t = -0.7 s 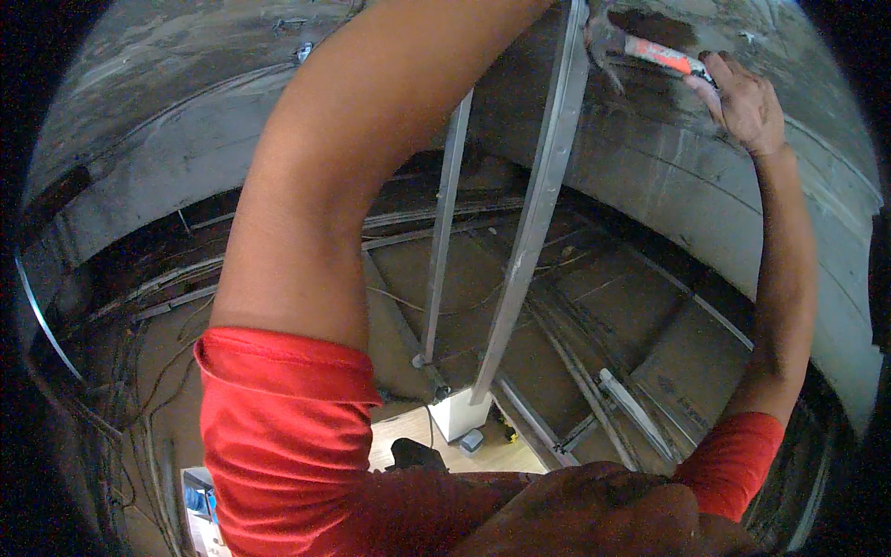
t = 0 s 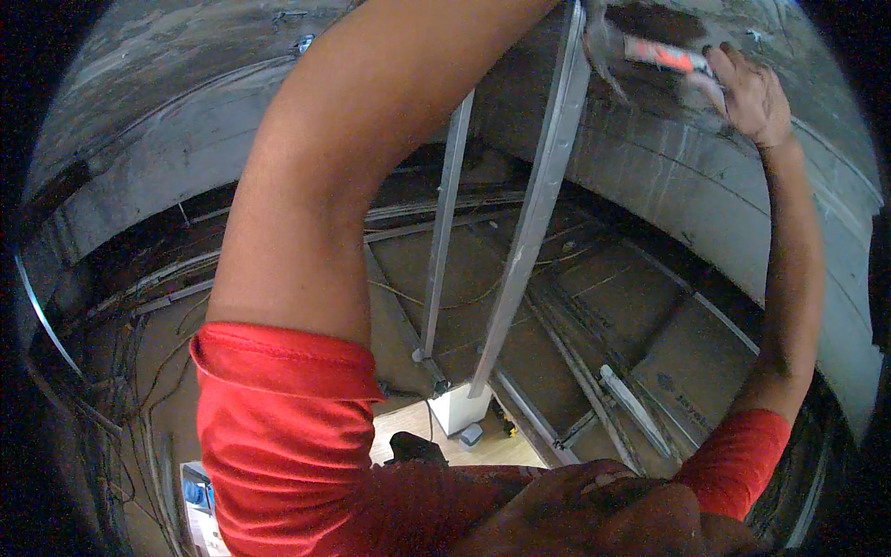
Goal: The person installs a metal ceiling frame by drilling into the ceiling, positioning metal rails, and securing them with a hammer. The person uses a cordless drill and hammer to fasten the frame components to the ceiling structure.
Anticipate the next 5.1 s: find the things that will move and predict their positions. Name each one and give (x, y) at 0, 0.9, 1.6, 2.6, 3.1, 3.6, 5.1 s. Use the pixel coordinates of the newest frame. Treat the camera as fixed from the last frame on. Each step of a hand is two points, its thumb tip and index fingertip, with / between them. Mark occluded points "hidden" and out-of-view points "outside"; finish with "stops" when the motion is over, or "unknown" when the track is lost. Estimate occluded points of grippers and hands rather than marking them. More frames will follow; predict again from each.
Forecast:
claw hammer with orange and white handle: (651, 53) (650, 37) (652, 16) (651, 32) (672, 26) (646, 96) (661, 11)
right hand: (695, 66)/(711, 51) (694, 68)/(710, 52) (702, 46)/(725, 34) (698, 69)/(717, 52) (704, 73)/(716, 43) (706, 82)/(714, 50) (714, 39)/(727, 14)

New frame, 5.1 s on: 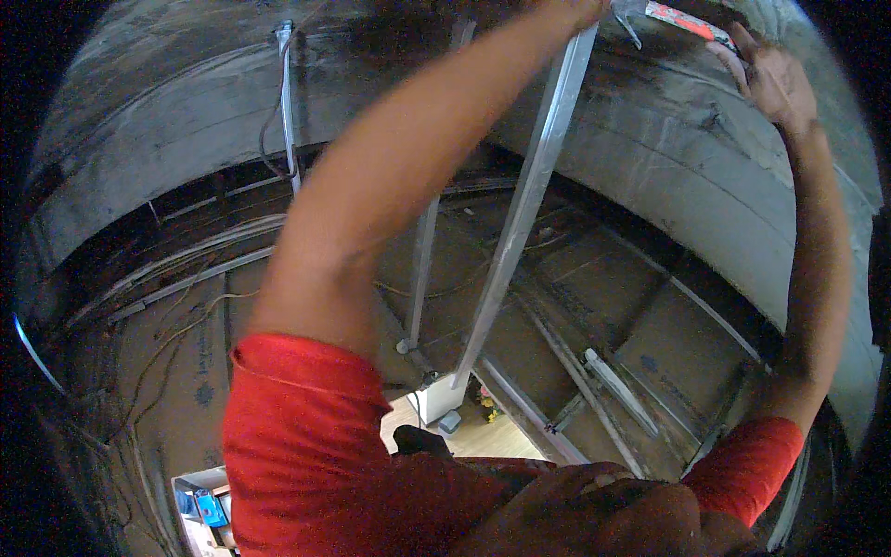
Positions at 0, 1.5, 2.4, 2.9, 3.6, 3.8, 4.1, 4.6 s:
claw hammer with orange and white handle: (671, 17) (686, 38) (692, 123) (700, 59) (719, 88) (700, 52) (719, 126) (704, 95)
left hand: outside (534, 257)/(502, 217) stops
right hand: (720, 48)/(734, 25) (725, 66)/(742, 42) (734, 106)/(738, 68) (736, 90)/(756, 72) (754, 104)/(763, 66) (736, 80)/(750, 49) (756, 96)/(768, 68) (736, 103)/(747, 67)

